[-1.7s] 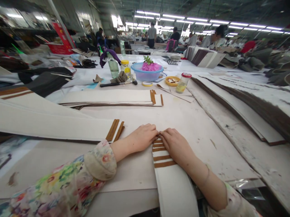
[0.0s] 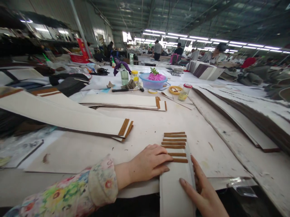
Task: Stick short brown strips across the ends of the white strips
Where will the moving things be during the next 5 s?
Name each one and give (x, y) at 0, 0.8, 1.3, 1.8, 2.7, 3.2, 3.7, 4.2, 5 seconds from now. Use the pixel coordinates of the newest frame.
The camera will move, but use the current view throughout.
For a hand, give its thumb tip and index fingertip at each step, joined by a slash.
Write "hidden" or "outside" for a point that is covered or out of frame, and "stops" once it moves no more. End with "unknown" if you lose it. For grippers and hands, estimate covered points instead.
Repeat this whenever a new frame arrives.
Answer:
stack of white strips with brown ends: (177, 187) (142, 166) (124, 155) (134, 151) (160, 145) (165, 141) (137, 145) (82, 110) (82, 110)
left hand: (169, 172)/(173, 161) outside (56, 141)/(61, 129) unknown

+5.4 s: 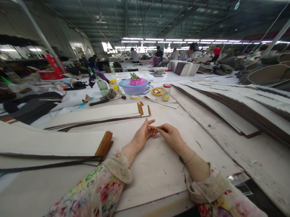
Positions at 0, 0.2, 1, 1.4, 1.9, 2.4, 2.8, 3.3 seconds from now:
left hand: (147, 119)/(155, 121) (146, 119)/(155, 121) (144, 118)/(155, 121) (141, 118)/(152, 119) (144, 118)/(156, 120) (139, 117)/(152, 116) (139, 117)/(152, 117) (141, 118)/(155, 118)
right hand: (159, 130)/(157, 130) (157, 130)/(158, 131) (157, 130)/(156, 129) (159, 127)/(158, 127) (158, 128)/(158, 130) (168, 122)/(167, 125) (161, 126)/(160, 130) (161, 127)/(159, 126)

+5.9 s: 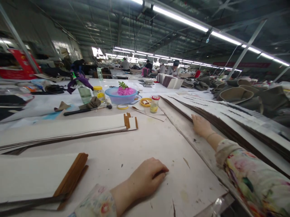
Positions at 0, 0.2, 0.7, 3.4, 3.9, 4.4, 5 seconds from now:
fanned stack of white strips: (189, 115) (189, 115) (185, 111) outside outside outside outside
left hand: (164, 176)/(169, 175) (163, 174)/(168, 174) (161, 176)/(168, 175) (157, 173)/(163, 173) outside/(147, 192) outside/(149, 183) (153, 212)/(152, 177)
right hand: (196, 124)/(192, 116) (194, 120)/(188, 114) (192, 119)/(188, 119) unknown

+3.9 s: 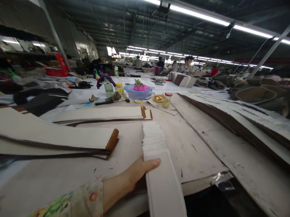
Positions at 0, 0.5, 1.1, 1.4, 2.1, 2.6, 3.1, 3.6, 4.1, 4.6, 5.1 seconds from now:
fanned stack of white strips: (163, 181) (167, 190) (166, 186) (167, 187) (168, 188) (168, 191) (170, 194) (170, 193) (169, 192) (167, 190) (166, 190)
left hand: (160, 162)/(162, 156) (166, 169)/(163, 151) (166, 166)/(165, 149) (167, 167)/(163, 149) (159, 167)/(155, 160) (164, 163)/(168, 157) (163, 163)/(171, 161) (167, 169)/(170, 167) (160, 168)/(160, 161) (159, 169)/(155, 163) (148, 175)/(153, 165)

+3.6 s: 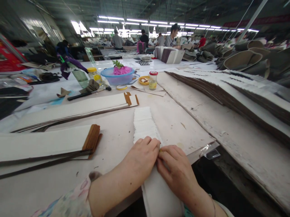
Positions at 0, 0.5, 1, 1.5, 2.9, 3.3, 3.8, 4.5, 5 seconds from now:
left hand: (155, 155)/(159, 152) (148, 156)/(148, 149) (147, 157)/(142, 151) (135, 166)/(141, 154) (151, 140)/(156, 131) (151, 141)/(155, 139) (152, 144)/(154, 146) (149, 145)/(153, 145) (141, 147)/(148, 144)
right hand: (159, 158)/(156, 160) (155, 152)/(153, 142) (150, 152)/(143, 148) (144, 162)/(142, 152) (150, 163)/(145, 155) (150, 162)/(143, 155) (150, 162)/(144, 156) (151, 158)/(148, 159) (148, 150)/(150, 132)

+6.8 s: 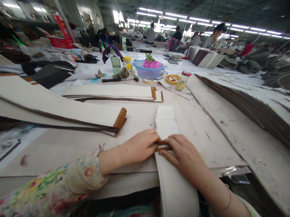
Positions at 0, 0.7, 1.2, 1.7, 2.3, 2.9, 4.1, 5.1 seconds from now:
fanned stack of white strips: (175, 172) (174, 173) (176, 176) (177, 181) (178, 182) stops
left hand: (156, 146)/(161, 147) (145, 151)/(158, 148) (164, 159)/(153, 164) (168, 161)/(154, 171) (167, 159)/(169, 150) (163, 141)/(163, 143) (176, 150)/(183, 147) (179, 152)/(184, 152)
right hand: (161, 151)/(162, 145) (163, 152)/(160, 148) (176, 154)/(181, 136) (178, 157)/(188, 138) (175, 159)/(172, 151) (177, 159)/(173, 149) (180, 166)/(178, 154) (179, 166)/(177, 159)

